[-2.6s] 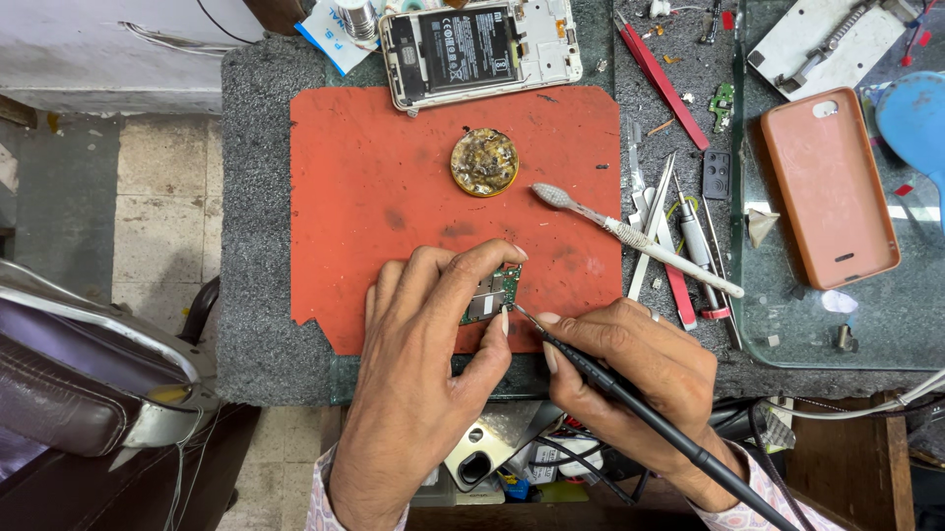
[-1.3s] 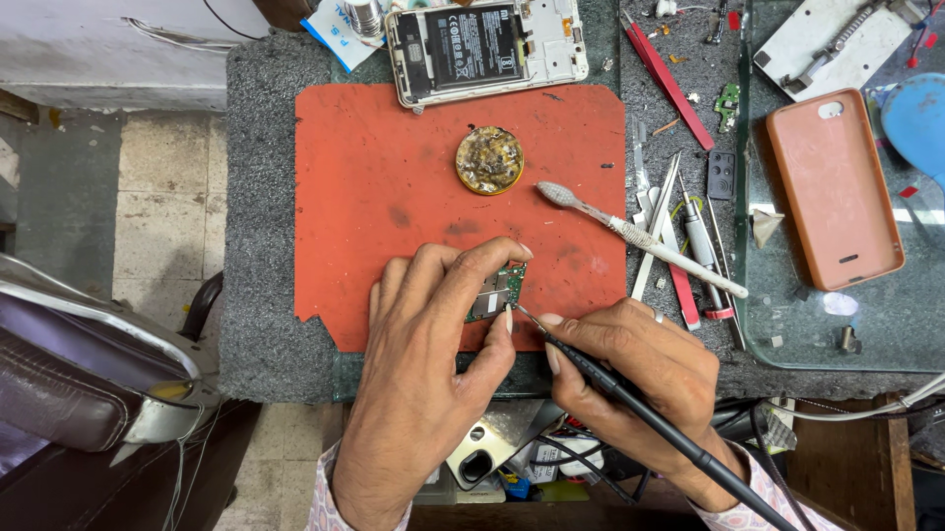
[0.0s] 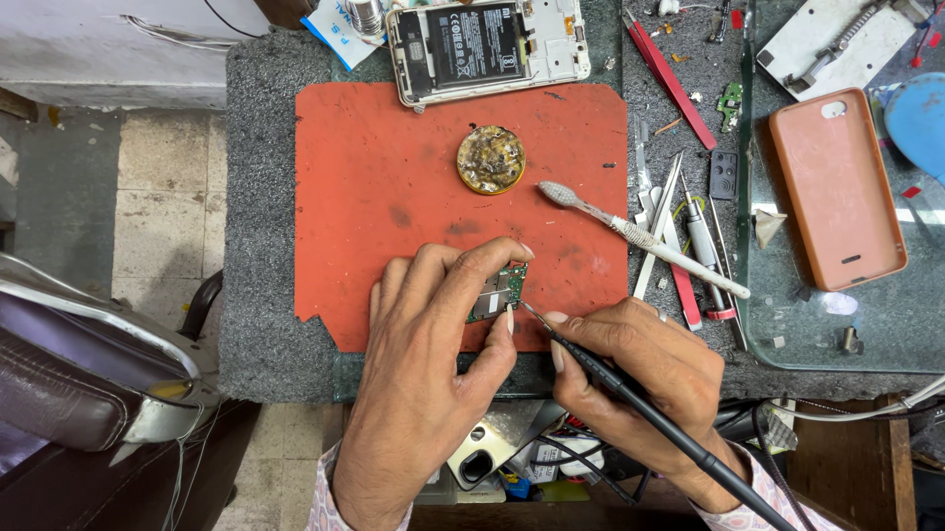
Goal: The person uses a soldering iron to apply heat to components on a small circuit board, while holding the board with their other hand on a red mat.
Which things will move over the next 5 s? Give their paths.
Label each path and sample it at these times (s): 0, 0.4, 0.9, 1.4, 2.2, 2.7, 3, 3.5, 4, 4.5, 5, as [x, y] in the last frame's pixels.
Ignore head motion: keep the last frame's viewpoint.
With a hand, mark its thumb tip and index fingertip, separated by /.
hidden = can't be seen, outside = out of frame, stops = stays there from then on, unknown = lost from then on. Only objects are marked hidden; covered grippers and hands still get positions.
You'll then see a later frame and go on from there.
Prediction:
black soldering iron: [659, 419] [653, 418] [655, 418] [665, 421] [689, 421] [681, 424] [680, 422] stops
left hand: [506, 330]/[514, 247] [509, 328]/[514, 247] [507, 330]/[515, 248] [506, 325]/[502, 242] [486, 305]/[471, 288] [500, 303]/[482, 296] [500, 304]/[484, 295] [503, 308]/[487, 296] [503, 311]/[489, 298] stops

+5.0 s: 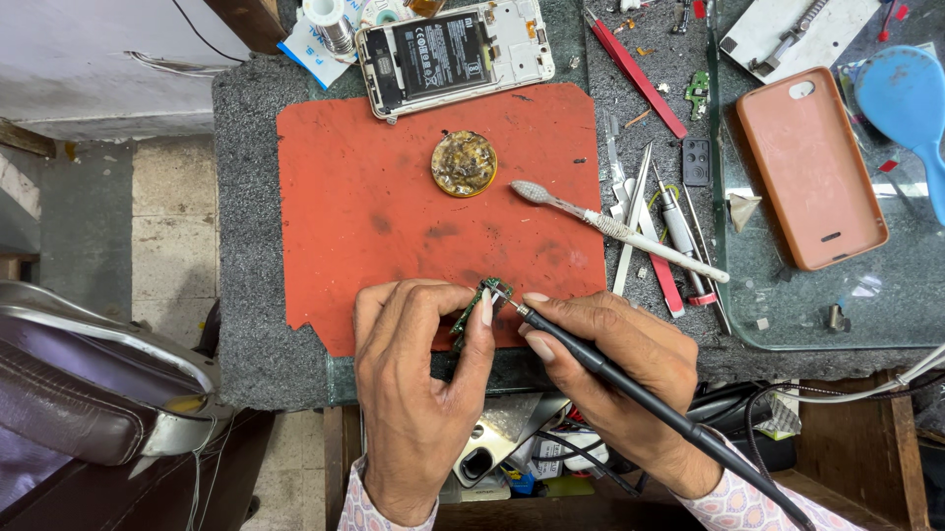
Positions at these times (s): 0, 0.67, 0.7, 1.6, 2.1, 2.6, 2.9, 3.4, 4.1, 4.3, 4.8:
small green circuit board: [472, 305] [472, 307] [472, 307] [468, 301] [482, 289] [491, 286] [483, 286] [483, 303] [508, 351] [512, 347] [523, 301]
black soldering iron: [653, 404] [653, 404] [653, 405] [659, 409] [655, 409] [662, 399] [671, 397] [697, 394] [705, 380] stops
left hand: [486, 312]/[472, 302] [487, 315]/[474, 302] [487, 314]/[475, 303] [478, 306]/[463, 270] [472, 304]/[468, 267] [476, 308]/[478, 262] [475, 305]/[466, 265] [470, 320]/[478, 287] [493, 366]/[508, 309] [491, 366]/[509, 307] [501, 317]/[514, 283]
right hand: [534, 335]/[540, 297] [535, 335]/[538, 297] [535, 334]/[538, 296] [542, 335]/[544, 305] [543, 336]/[548, 306] [549, 332]/[551, 298] [554, 327]/[555, 295] [605, 320]/[606, 289] [620, 302]/[611, 279] stops

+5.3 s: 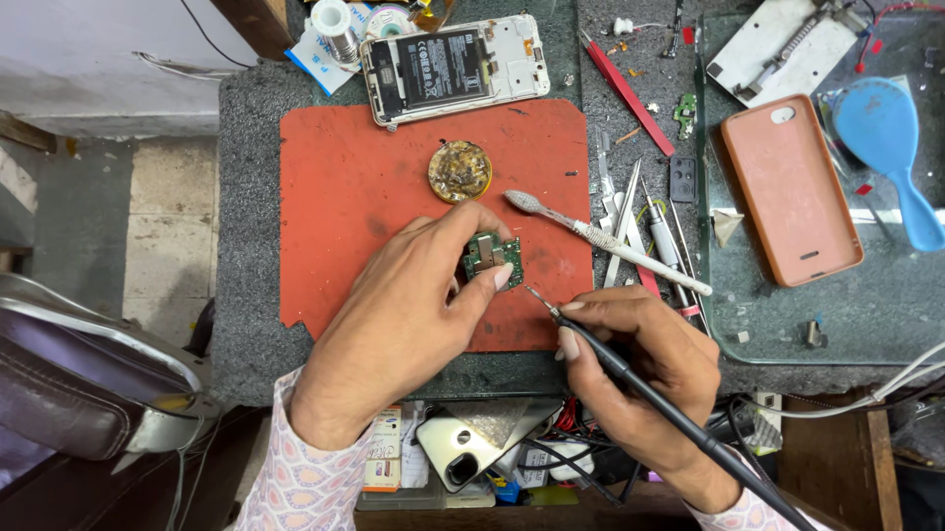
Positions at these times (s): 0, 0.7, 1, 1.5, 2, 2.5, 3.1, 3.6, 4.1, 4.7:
black soldering iron: [667, 409] [659, 388] [658, 387] [657, 383] [663, 387] stops

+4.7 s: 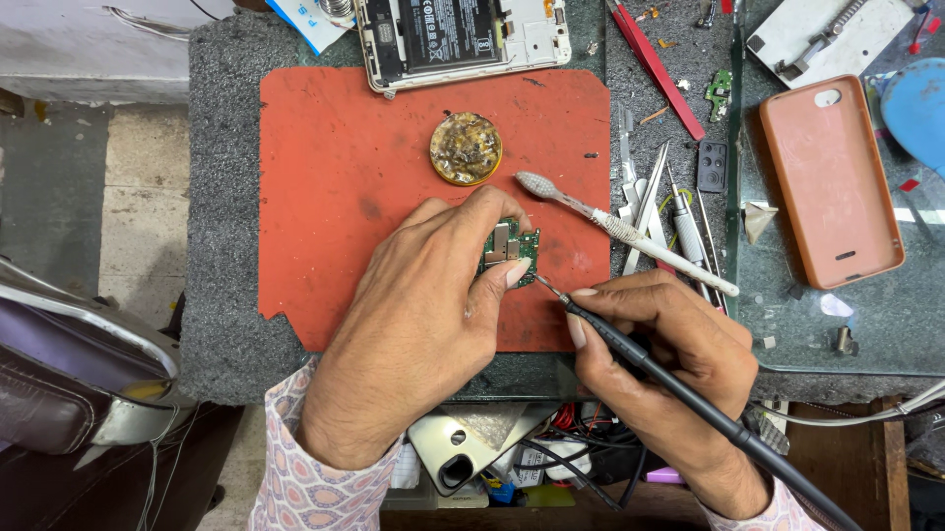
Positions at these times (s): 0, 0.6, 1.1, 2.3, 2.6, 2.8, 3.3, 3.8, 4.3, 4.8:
small green circuit board: [508, 249] [511, 249] [510, 249] [487, 398] [495, 400] [498, 400] [511, 413] stops
black soldering iron: [685, 394] [683, 394] [682, 394] [705, 450] [689, 450] [697, 460] [665, 472] [651, 474] [632, 477] [617, 478]
left hand: [509, 270]/[507, 232] [509, 269]/[507, 231] [508, 269]/[504, 239] [510, 438]/[464, 365] [508, 441]/[478, 375] [507, 437]/[477, 374] [522, 446]/[488, 385] [524, 447]/[492, 395] stops
right hand: [579, 324]/[590, 298] [575, 321]/[586, 298] [577, 326]/[590, 301] [590, 384]/[591, 369] [579, 401]/[582, 374] [577, 410]/[586, 384] [567, 414]/[588, 396] [564, 422]/[584, 406] [555, 421]/[578, 407] [546, 426]/[570, 409]

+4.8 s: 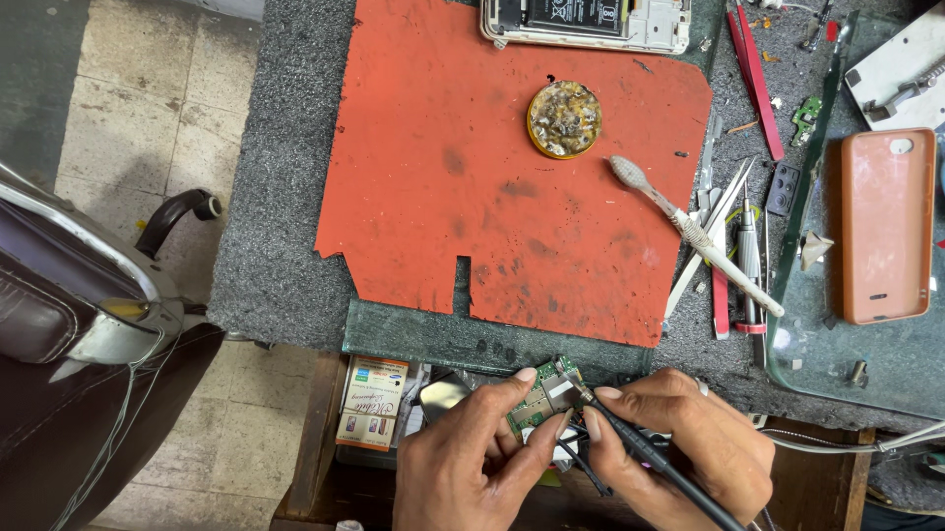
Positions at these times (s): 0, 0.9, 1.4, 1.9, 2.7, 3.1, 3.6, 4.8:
black soldering iron: [661, 465] [646, 465] [646, 465] [662, 464] [662, 464] [663, 464] [665, 464] [701, 464]
right hand: [590, 408]/[619, 395] [582, 402]/[614, 399] [585, 402]/[616, 402] [599, 404]/[631, 399] [600, 403]/[628, 397] [599, 401]/[628, 395] [600, 399]/[627, 396] [607, 397]/[627, 386]

